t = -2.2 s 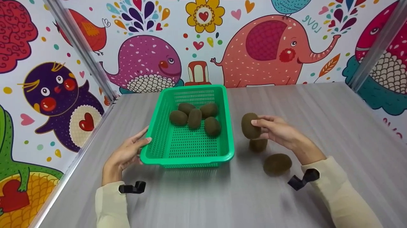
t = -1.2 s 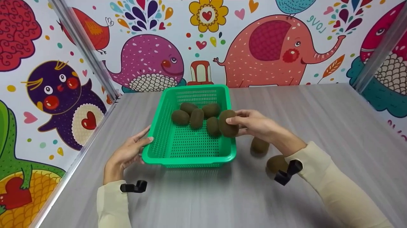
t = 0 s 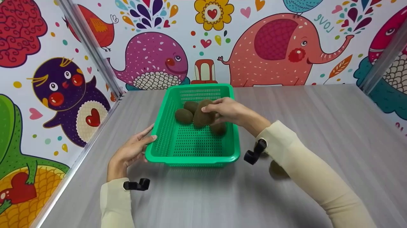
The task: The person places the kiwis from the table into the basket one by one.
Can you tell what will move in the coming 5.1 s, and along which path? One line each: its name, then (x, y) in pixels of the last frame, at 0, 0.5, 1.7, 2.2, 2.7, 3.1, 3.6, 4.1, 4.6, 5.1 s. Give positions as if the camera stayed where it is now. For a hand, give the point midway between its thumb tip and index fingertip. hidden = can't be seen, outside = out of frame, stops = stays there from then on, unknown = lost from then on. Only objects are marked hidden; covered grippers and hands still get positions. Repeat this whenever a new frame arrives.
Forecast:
brown kiwi: (206, 112) (196, 114) (187, 120) (187, 125) (178, 130) stops
right hand: (203, 112) (194, 114) (186, 117) (186, 122) (190, 120) (187, 120) (189, 124) (199, 124) (219, 124) (238, 126)

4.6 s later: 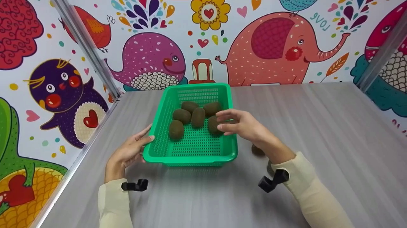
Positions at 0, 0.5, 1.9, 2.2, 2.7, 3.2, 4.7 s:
right hand: (217, 124) (236, 125) (259, 123) (259, 126) (262, 128) (263, 133) (257, 142)

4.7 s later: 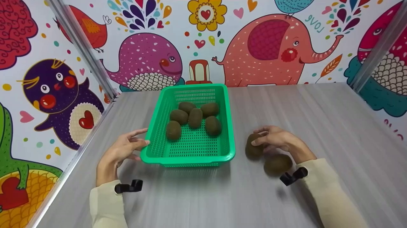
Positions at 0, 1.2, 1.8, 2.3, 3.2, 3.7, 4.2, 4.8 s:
brown kiwi: (254, 146) (249, 132) (245, 126) (232, 119) (199, 102) (190, 107) (189, 116) (192, 126)
right hand: (254, 142) (248, 129) (244, 123) (232, 118) (200, 98) (190, 105) (189, 115) (195, 121)

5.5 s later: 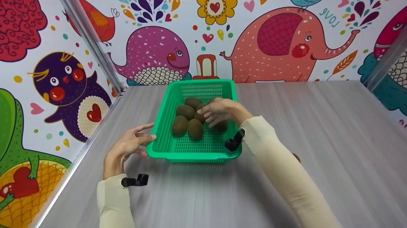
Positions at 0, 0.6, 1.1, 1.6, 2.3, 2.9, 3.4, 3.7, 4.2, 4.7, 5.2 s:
brown kiwi: (296, 158) (296, 158) (296, 158) (296, 158) (296, 158) (296, 158) (288, 164) (288, 165) (283, 161) (278, 152) (274, 143)
right hand: (200, 114) (217, 110) (234, 121) (254, 134) (274, 145) (281, 153) (283, 163) (281, 163) (277, 158) (274, 149) (271, 142)

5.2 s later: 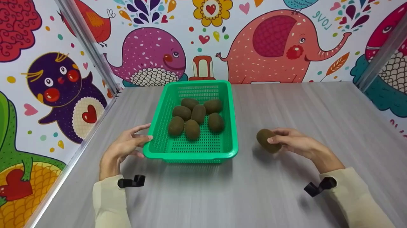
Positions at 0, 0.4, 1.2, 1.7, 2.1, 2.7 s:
brown kiwi: (269, 141) (267, 136) (250, 125) (235, 119) (220, 115) (209, 120)
right hand: (267, 141) (265, 137) (248, 124) (234, 117) (220, 113) (208, 118)

